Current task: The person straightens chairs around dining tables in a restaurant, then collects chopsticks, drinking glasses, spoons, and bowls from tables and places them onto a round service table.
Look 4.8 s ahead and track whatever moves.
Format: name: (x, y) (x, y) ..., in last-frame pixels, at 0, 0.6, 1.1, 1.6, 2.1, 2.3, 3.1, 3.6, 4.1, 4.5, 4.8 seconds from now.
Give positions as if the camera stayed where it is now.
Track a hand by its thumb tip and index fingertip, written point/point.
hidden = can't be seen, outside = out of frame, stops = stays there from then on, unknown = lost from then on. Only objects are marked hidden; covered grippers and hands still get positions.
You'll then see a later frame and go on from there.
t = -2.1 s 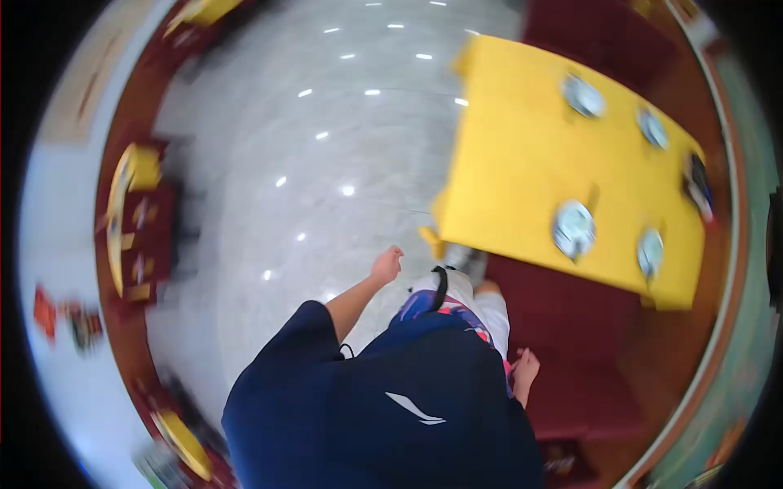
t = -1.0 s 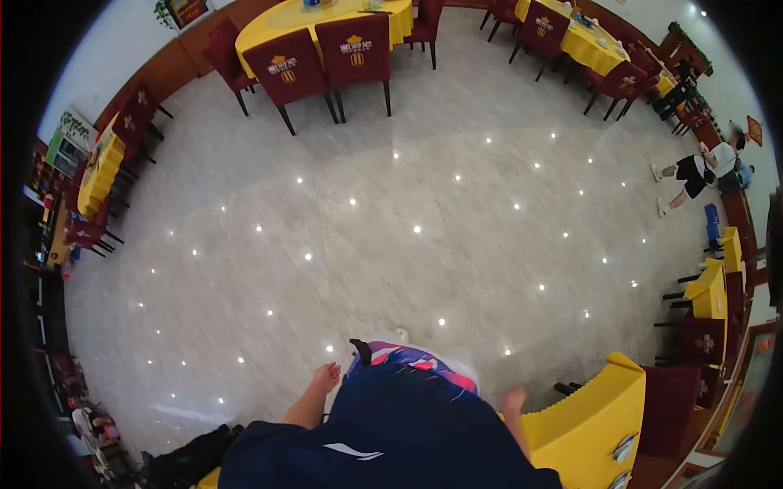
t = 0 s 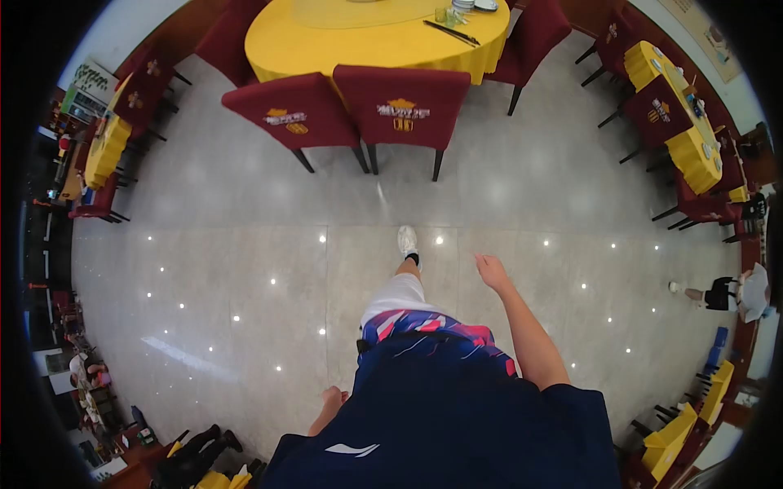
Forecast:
maroon covered dining chair: (401, 110) (412, 104) (407, 113) (432, 137) (448, 119) stops
maroon covered dining chair: (294, 116) (294, 116) (294, 116) (294, 116) (294, 116) (310, 105) (310, 124) (318, 141) (315, 125) stops
maroon covered dining chair: (226, 43) (226, 43) (226, 43) (226, 43) (226, 43) (226, 43) (226, 43) (226, 43) (226, 43) (234, 32) (240, 32)
left hand: (333, 377)/(337, 378) (360, 76)/(372, 49) (387, 69)/(396, 62) (412, 92)/(417, 82) (315, 87)/(316, 68) (279, 82)/(280, 63) (243, 124)/(252, 105) (205, 116)/(207, 118) (195, 65)/(203, 55) (224, 23)/(232, 16) (234, 14)/(237, 11)
right hand: (475, 256)/(478, 269) (466, 72)/(457, 52) (467, 75)/(452, 60) (492, 93)/(475, 79) (351, 89)/(341, 75) (328, 76)/(323, 59) (330, 94)/(326, 86) (323, 113)/(334, 97) (228, 73)/(241, 61) (212, 47)/(224, 33) (220, 41)/(225, 35)

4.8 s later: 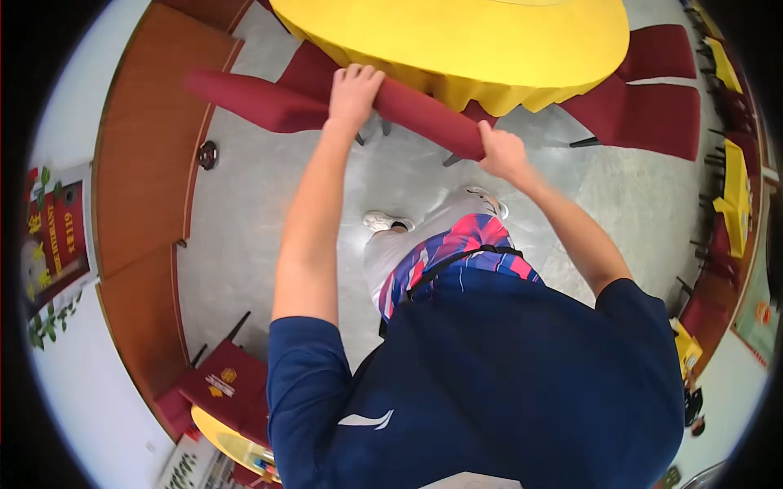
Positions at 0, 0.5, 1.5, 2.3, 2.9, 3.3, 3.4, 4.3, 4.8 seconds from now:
maroon covered dining chair: (426, 116) (420, 183) (406, 162) (406, 162) (406, 162) (406, 162) (406, 162) hidden hidden
left hand: (367, 94)/(382, 74) (341, 174)/(343, 169) (202, 91)/(209, 80) outside outside outside outside unknown
right hand: (487, 155)/(486, 132) (459, 234)/(457, 215) (236, 103)/(241, 84) (245, 73)/(259, 74) unknown

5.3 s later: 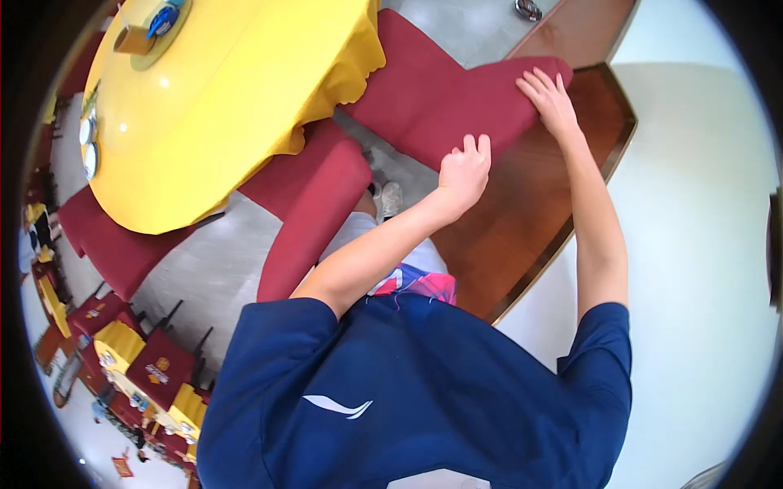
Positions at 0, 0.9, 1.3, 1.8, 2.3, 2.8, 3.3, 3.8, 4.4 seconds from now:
maroon covered dining chair: (312, 202) (311, 215) (339, 250) (358, 235) (333, 230) stops
maroon covered dining chair: (132, 254) (132, 254) (132, 254) (132, 254) (118, 246) (113, 244) (111, 273) (98, 268) (98, 268)
left hand: (479, 167)/(478, 146) (296, 287)/(289, 263) (337, 340)/(331, 315) (172, 297)/(172, 289) (90, 258)/(90, 243) (84, 244)/(80, 235) (90, 275)/(88, 272) (56, 225)/(54, 220) (58, 219)/(58, 215)
right hand: (539, 96)/(522, 78) (328, 206)/(350, 198) (387, 256)/(411, 250) (380, 253)/(423, 270) (118, 287)/(120, 265) (113, 277)/(105, 264) (115, 309)/(111, 297) (66, 248)/(64, 230) (73, 246)/(70, 234)

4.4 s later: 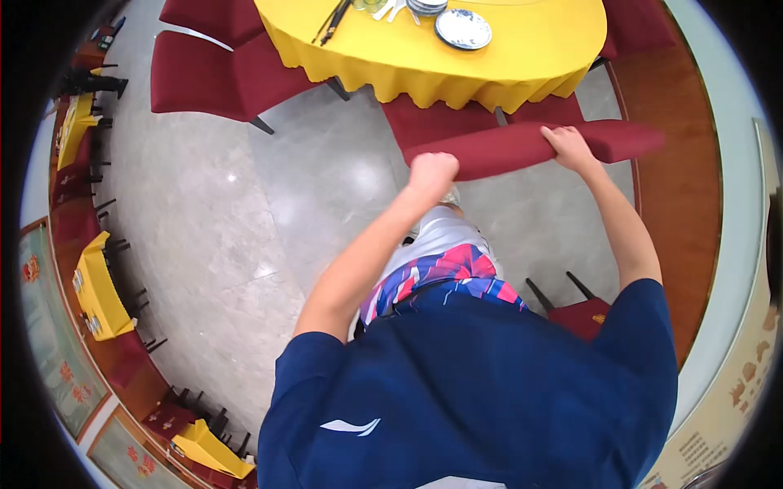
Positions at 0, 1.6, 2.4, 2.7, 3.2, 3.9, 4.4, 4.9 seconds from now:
left hand: (445, 179)/(441, 172) (235, 298)/(238, 297) (135, 304)/(137, 301) (166, 326)/(169, 322) (132, 341)/(135, 338) (136, 362)/(139, 361) (156, 403)/(158, 401) (143, 410)/(143, 409)
right hand: (556, 152)/(543, 131) (225, 139)/(226, 136) (143, 205)/(147, 205) (108, 249)/(111, 247) (104, 271)/(107, 269) (117, 333)/(119, 331) (120, 358)/(120, 356) (114, 363)/(112, 358)

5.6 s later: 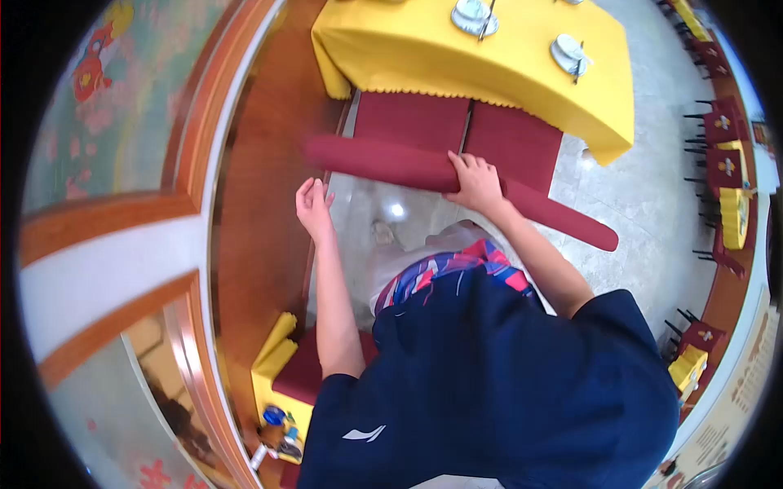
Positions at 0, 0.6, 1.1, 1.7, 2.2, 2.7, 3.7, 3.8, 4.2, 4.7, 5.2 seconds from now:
maroon covered dining chair: (391, 153) (406, 135) (409, 128) (403, 109) (424, 91) (443, 91) stops
maroon covered dining chair: (544, 196) (544, 196) (544, 196) (544, 196) (544, 196) (535, 207) (567, 186) (567, 183) (553, 162) (554, 142) (530, 146)
left hand: (317, 187)/(313, 182) (330, 110)/(336, 104) (335, 101)/(341, 99) (334, 70)/(337, 70) (354, 50)/(361, 51) (473, 155)/(465, 174) (574, 178)/(568, 186) (574, 168)/(566, 177) (542, 117)/(532, 130) (537, 90)/(525, 96) (512, 96)/(498, 100)
right hand: (449, 195)/(453, 152) (471, 160)/(464, 128) (472, 151)/(467, 124) (455, 129)/(454, 101) (485, 99)/(485, 70) (612, 237)/(620, 247) (647, 191)/(642, 190) (645, 186)/(641, 185) (632, 175)/(628, 173) (632, 154)/(627, 154) (649, 161)/(639, 154)

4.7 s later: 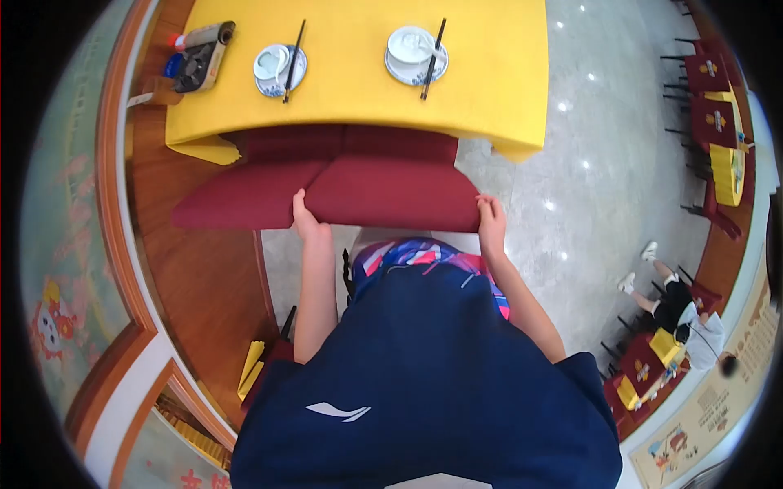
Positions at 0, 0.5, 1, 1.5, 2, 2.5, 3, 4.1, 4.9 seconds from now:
maroon covered dining chair: (391, 189) (388, 186) (405, 182) stops
left hand: (303, 188)/(306, 186) (290, 196)/(289, 196) (361, 192)/(342, 221) (509, 152)/(506, 169) (600, 24)/(598, 24) outside outside unknown
right hand: (482, 201)/(477, 197) (518, 202)/(509, 185) (624, 148)/(617, 148) (661, 57)/(652, 55) outside unknown

